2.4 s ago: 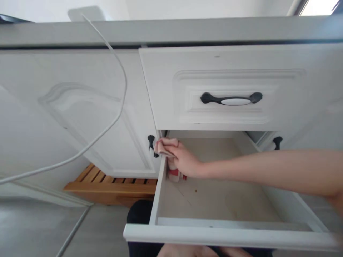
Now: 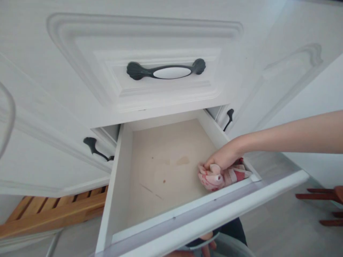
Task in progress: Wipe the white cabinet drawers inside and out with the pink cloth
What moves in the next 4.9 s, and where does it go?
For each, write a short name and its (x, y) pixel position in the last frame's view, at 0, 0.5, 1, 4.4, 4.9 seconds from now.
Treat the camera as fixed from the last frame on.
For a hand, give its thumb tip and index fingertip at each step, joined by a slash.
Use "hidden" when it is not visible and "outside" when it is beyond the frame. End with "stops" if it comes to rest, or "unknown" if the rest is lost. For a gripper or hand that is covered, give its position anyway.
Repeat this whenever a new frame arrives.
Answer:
pink cloth: (220, 176) (251, 186) (332, 213) (142, 155) (206, 126)
white drawer with black handle: hidden (177, 188) (177, 194) (171, 135) (171, 135)

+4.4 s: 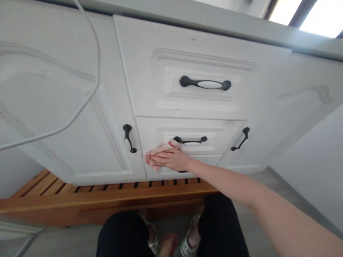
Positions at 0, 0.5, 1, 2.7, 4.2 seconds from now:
pink cloth: (160, 153) (222, 139) (219, 149) (192, 196) (226, 208)
white drawer with black handle: (174, 172) (174, 172) (174, 172) (183, 166) (182, 200)
right hand: (165, 162)/(152, 162) (223, 144)/(213, 140) (213, 153)/(210, 146) (193, 187)/(192, 180) (213, 195)/(205, 189)

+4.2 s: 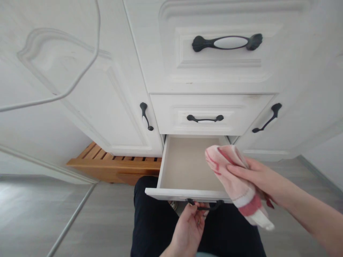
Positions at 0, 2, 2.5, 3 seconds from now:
pink cloth: (236, 182) hidden (226, 176) (207, 145)
left hand: (196, 204)/(197, 204) (196, 208)/(203, 208) stops

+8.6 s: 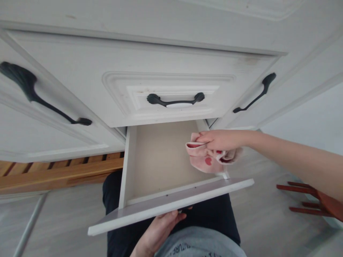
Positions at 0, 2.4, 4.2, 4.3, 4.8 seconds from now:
pink cloth: (208, 156) (77, 234) (227, 137) (224, 135) (160, 129)
white drawer with black handle: (171, 175) (177, 176) (171, 137) (171, 137) (182, 132)
left hand: (176, 210)/(184, 203) (176, 213)/(179, 209) (168, 140)/(169, 142) (168, 140)/(169, 143) (162, 140)/(165, 143)
right hand: (208, 153)/(202, 153) outside/(84, 226) (227, 137)/(236, 129) (222, 134)/(231, 126) (162, 133)/(156, 127)

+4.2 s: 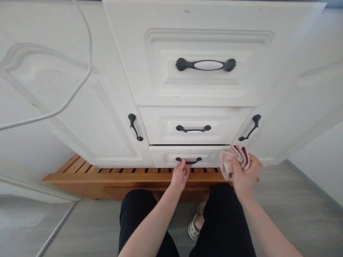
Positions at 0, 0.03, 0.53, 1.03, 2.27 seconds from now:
pink cloth: (234, 160) (232, 158) (181, 149) (154, 160) (215, 170)
white drawer with black handle: (188, 157) (188, 157) (197, 154) (189, 156) (189, 156)
right hand: (234, 159)/(242, 154) (230, 157)/(238, 151) (182, 152)/(178, 147) (153, 164)/(144, 161) (216, 171)/(208, 170)

